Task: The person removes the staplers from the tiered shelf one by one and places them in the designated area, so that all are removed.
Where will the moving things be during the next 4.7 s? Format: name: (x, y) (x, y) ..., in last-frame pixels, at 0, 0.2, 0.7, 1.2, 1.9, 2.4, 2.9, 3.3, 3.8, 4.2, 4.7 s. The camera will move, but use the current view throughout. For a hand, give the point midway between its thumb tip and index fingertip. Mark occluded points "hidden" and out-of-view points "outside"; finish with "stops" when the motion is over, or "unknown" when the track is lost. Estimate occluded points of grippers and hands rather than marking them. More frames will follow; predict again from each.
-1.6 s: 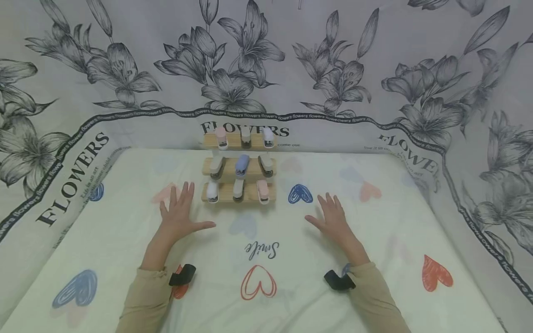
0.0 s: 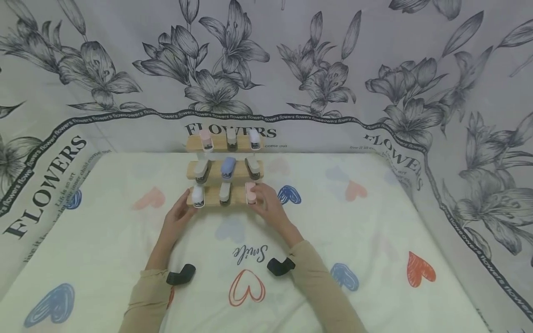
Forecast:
pink mini stapler: (251, 192) (250, 193) (251, 193) (248, 194) (250, 195) (259, 195) (276, 193) stops
right hand: (244, 198) (244, 199) (243, 201) (242, 198) (244, 195) (254, 195) (270, 191) (272, 193) (274, 192) (260, 194) (233, 194)

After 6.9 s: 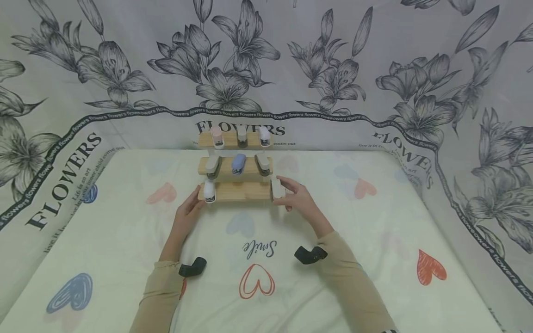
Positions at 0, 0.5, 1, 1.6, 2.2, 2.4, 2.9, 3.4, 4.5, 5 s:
gray mini stapler: (276, 190) (305, 188) (311, 191) stops
right hand: (269, 188) (299, 188) (306, 190) (305, 190) (306, 190) (308, 188) (301, 183) (267, 196) (214, 192) (204, 189)

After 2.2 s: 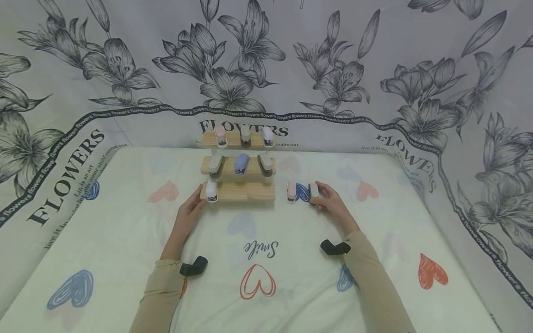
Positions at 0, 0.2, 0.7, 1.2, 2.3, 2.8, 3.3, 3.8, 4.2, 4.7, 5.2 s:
white mini stapler: (212, 191) (212, 191) (212, 191) (212, 191) (212, 191) (211, 190) (213, 190) (218, 194) (235, 197) (257, 196) (276, 195)
right hand: (308, 191) (310, 189) (303, 184) (269, 196) (217, 192) (207, 188) (205, 189) (208, 195) (225, 197) (247, 195) (267, 195)

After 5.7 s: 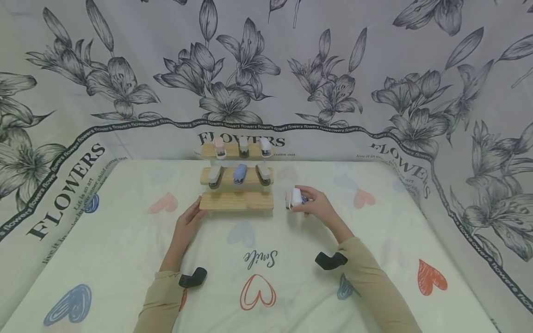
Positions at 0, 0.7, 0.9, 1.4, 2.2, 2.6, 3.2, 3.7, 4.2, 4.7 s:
white mini stapler: (297, 198) (322, 195) (325, 197) (329, 201) stops
right hand: (288, 197) (315, 193) (319, 195) (325, 200) (326, 201) (325, 193) (296, 176) (270, 171) (259, 170) (257, 171)

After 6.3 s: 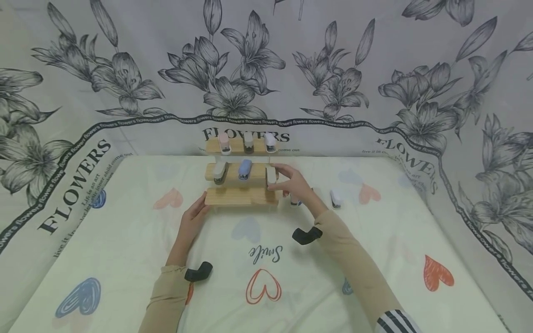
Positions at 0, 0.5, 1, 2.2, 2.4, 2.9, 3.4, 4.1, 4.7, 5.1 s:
gray mini stapler: (271, 178) (284, 190) (295, 210) (294, 220) stops
right hand: (263, 175) (279, 189) (290, 209) (288, 218) (289, 219) (294, 207) (270, 177) (244, 165) (238, 165) (238, 170)

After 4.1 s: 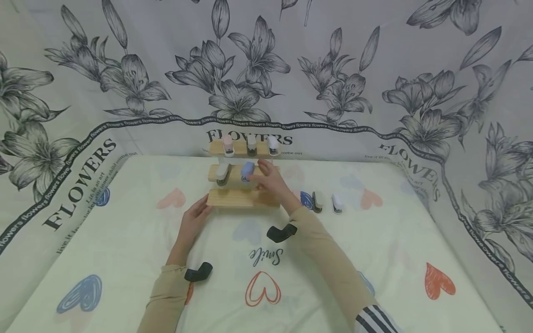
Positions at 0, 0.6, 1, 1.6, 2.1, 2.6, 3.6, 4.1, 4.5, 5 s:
blue mini stapler: (247, 171) (247, 171) (248, 173) (251, 175) (258, 178) (274, 186) (313, 214) (317, 222) (317, 224) (321, 224)
right hand: (248, 167) (241, 166) (241, 172) (244, 175) (251, 178) (268, 184) (307, 213) (311, 222) (312, 224) (315, 225)

